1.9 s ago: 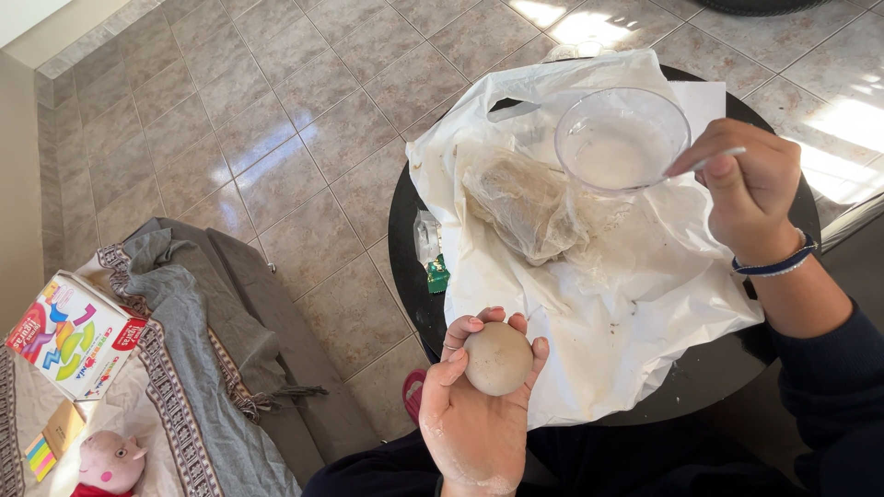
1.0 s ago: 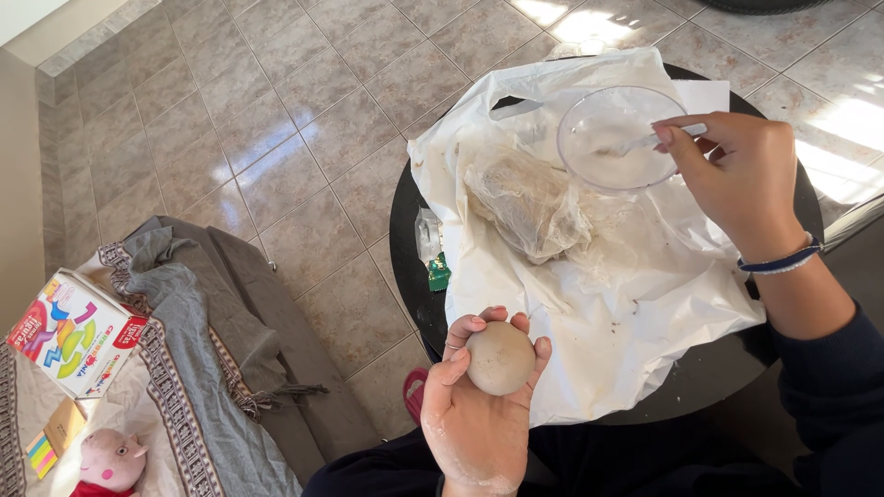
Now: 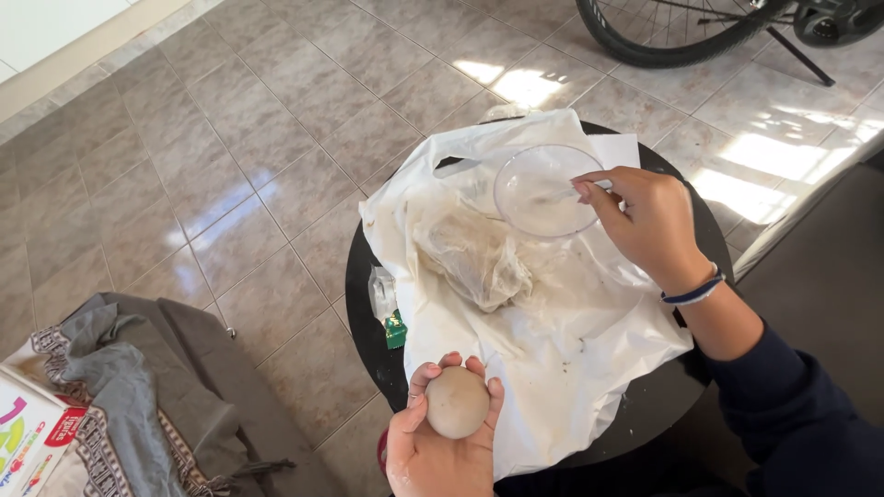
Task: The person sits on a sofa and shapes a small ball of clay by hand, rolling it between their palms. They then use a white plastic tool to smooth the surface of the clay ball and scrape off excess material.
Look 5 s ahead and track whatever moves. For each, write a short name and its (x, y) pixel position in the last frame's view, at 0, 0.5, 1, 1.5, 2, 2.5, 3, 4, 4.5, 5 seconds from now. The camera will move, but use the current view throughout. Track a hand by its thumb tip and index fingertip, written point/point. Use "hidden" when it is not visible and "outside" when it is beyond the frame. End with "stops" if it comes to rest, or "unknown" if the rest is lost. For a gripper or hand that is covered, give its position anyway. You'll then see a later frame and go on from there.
small clay ball: (456, 402) (442, 400) (420, 436) (429, 447) (436, 394) (483, 382) (489, 387) (508, 404) stops
white plastic knife: (569, 191) (590, 182) (619, 175) (626, 181) (658, 146) (614, 273) (614, 353) (603, 346) (603, 342) (603, 332)
left hand: (420, 400)/(432, 372) (401, 394)/(416, 343) (361, 423)/(395, 411) (385, 405)/(415, 417) (362, 394)/(407, 332) (522, 415)/(466, 331) (518, 404)/(473, 352) (547, 411)/(442, 341) (530, 417)/(441, 314) (537, 413)/(450, 315)
right hand: (581, 192)/(578, 188) (615, 169)/(602, 175) (657, 147)/(645, 164) (663, 144)/(650, 169) (747, 166)/(709, 162) (692, 249)/(666, 272) (715, 301)/(674, 310) (656, 292)/(628, 311) (665, 293)/(635, 310) (659, 286)/(630, 304)

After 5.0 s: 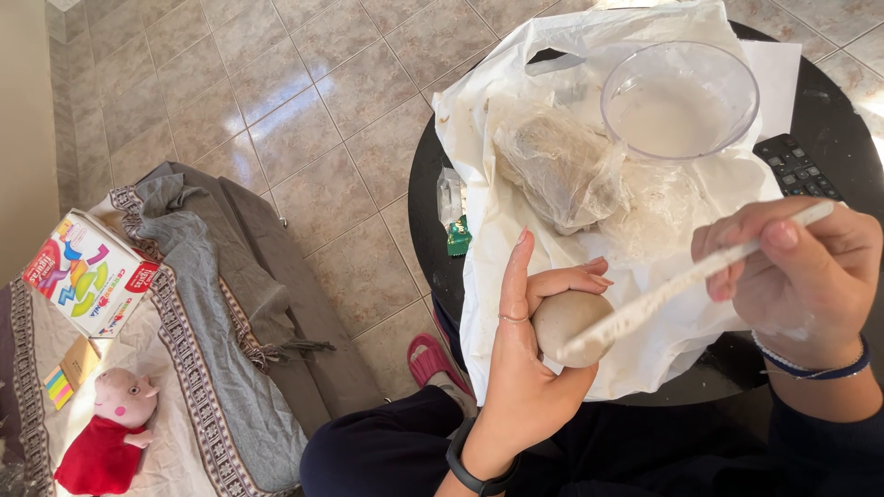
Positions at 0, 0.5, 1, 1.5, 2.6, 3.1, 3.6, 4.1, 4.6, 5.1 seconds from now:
small clay ball: (573, 327) (576, 324) (560, 305) (549, 314) (559, 311) (562, 310) (563, 308) (568, 312) (579, 326) (578, 334)
white plastic knife: (695, 276) (698, 264) (721, 198) (756, 222) (571, 238) (570, 228) (609, 223) (589, 256) (607, 223) (795, 76)
left hand: (602, 348)/(525, 233) (597, 349)/(525, 228) (607, 335)/(480, 224) (546, 294)/(520, 236) (602, 334)/(498, 241) (607, 342)/(498, 242) (608, 344)/(496, 241) (611, 346)/(507, 250) (623, 361)/(527, 247) (631, 368)/(587, 293)
right hand: (785, 232)/(739, 249) (780, 225)/(736, 243) (856, 199)/(803, 209) (807, 252)/(750, 221) (637, 336)/(627, 310) (633, 328)/(627, 304) (674, 325)/(664, 306) (652, 367)/(639, 337) (677, 344)/(655, 318) (870, 88)/(808, 63)

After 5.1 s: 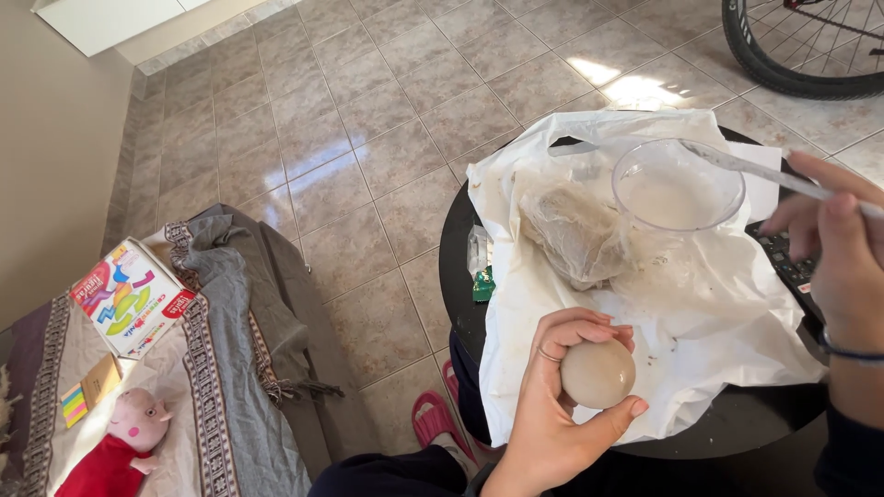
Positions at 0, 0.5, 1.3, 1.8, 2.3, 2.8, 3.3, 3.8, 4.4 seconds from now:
small clay ball: (598, 371) (581, 400) (573, 375) (581, 379) (587, 390) (586, 380) (581, 372) (567, 355) (583, 358)
white plastic knife: (778, 177) (703, 191) (698, 202) (700, 202) (704, 202) (726, 209) (745, 212) (762, 213) (708, 294)
left hand: (645, 406)/(607, 334) (616, 474)/(599, 325) (627, 426)/(583, 326) (638, 427)/(585, 318) (643, 438)/(606, 347) (641, 420)/(602, 341) (636, 405)/(597, 334) (619, 384)/(569, 308) (627, 385)/(591, 326)
right hand: (836, 191)/(788, 168) (725, 188)/(712, 183) (718, 197)/(706, 192) (723, 192)/(713, 191) (728, 191)/(714, 193) (771, 187)/(737, 208) (798, 186)/(759, 214) (834, 197)/(790, 224) (827, 248)/(771, 277)

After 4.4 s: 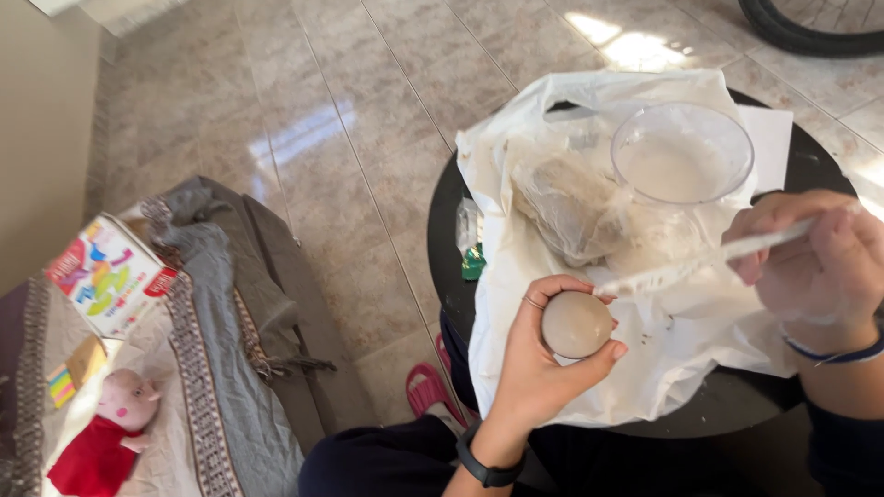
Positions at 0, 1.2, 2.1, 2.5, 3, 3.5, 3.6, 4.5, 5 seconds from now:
small clay ball: (576, 324) (591, 348) (592, 349) (590, 349) (596, 356) (585, 345) (581, 344) (607, 353) (600, 352)
white plastic knife: (707, 258) (710, 316) (711, 317) (709, 316) (717, 321) (762, 258) (765, 235) (737, 220) (736, 232)
left hand: (621, 351)/(586, 292) (638, 378)/(605, 311) (639, 376)/(606, 302) (637, 378)/(605, 301) (640, 388)/(579, 277) (634, 372)/(586, 283) (630, 368)/(589, 296) (627, 391)/(621, 332) (612, 388)/(611, 333)
right hand: (835, 207)/(774, 239) (831, 286)/(771, 296) (835, 283)/(771, 295) (830, 288)/(768, 300) (829, 284)/(773, 301) (857, 258)/(824, 295) (855, 251)/(826, 295) (861, 229)/(809, 237) (860, 233)/(804, 245)

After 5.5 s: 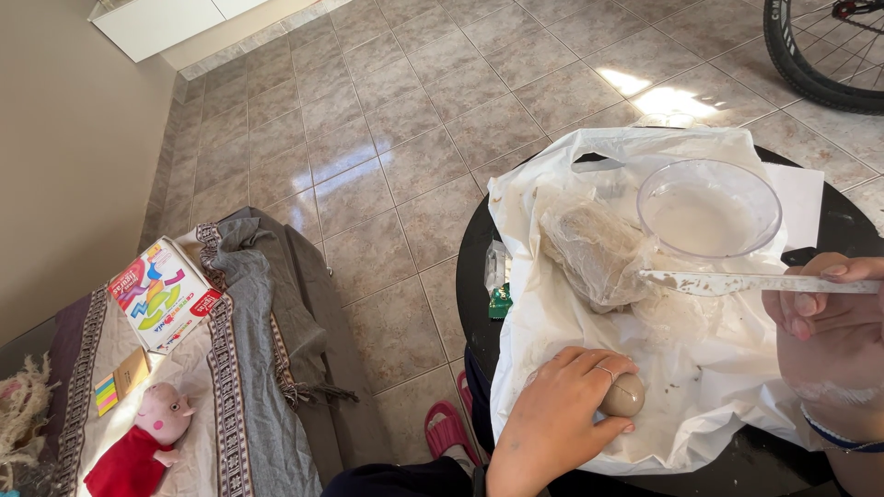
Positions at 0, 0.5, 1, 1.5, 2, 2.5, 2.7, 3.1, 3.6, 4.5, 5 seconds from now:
white plastic knife: (761, 283) (761, 285) (757, 286) (755, 286) (756, 287) (756, 288) (756, 289) (757, 287) (753, 272) (747, 262) (706, 393)
left hand: (629, 432)/(629, 372) (625, 431)/(626, 373) (623, 429)/(624, 370) (621, 428)/(622, 369) (621, 428)/(623, 368) (622, 429)/(623, 369) (622, 429)/(623, 370) (621, 428)/(624, 369) (622, 427)/(623, 370) (618, 419)/(619, 361) (625, 418)/(618, 351)
right hand: outside/(830, 300) outside/(833, 298) outside/(829, 303) outside/(829, 303) outside/(829, 304) (883, 283)/(829, 301) (883, 285)/(826, 301) outside/(828, 300) (873, 290)/(822, 290) (769, 310)/(749, 252) (730, 428)/(705, 384)

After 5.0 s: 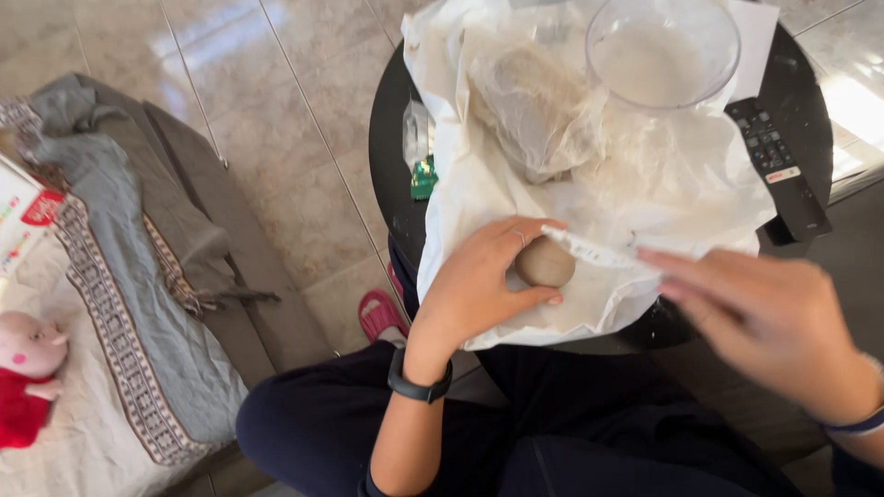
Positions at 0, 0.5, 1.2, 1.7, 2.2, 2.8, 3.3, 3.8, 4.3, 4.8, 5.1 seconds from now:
white plastic knife: (638, 265) (613, 282) (610, 278) (603, 274) (591, 262) (596, 274) (592, 279) (604, 267) (622, 237) (699, 163) (722, 137)
left hand: (556, 297)/(552, 230) (554, 294)/(556, 230) (551, 292)/(554, 230) (553, 292)/(554, 230) (552, 294)/(552, 231) (549, 292)/(551, 228) (548, 292)/(549, 228) (551, 293)/(551, 228) (553, 294)/(546, 233) (567, 294)/(541, 219) (565, 268)/(542, 220)
right hand: (657, 296)/(639, 256) (642, 304)/(620, 281) (641, 304)/(613, 275) (663, 313)/(606, 271) (682, 296)/(591, 251) (671, 319)/(601, 270) (647, 312)/(596, 276) (653, 302)/(603, 258) (670, 258)/(620, 223) (711, 198)/(706, 151) (724, 196)/(691, 175)

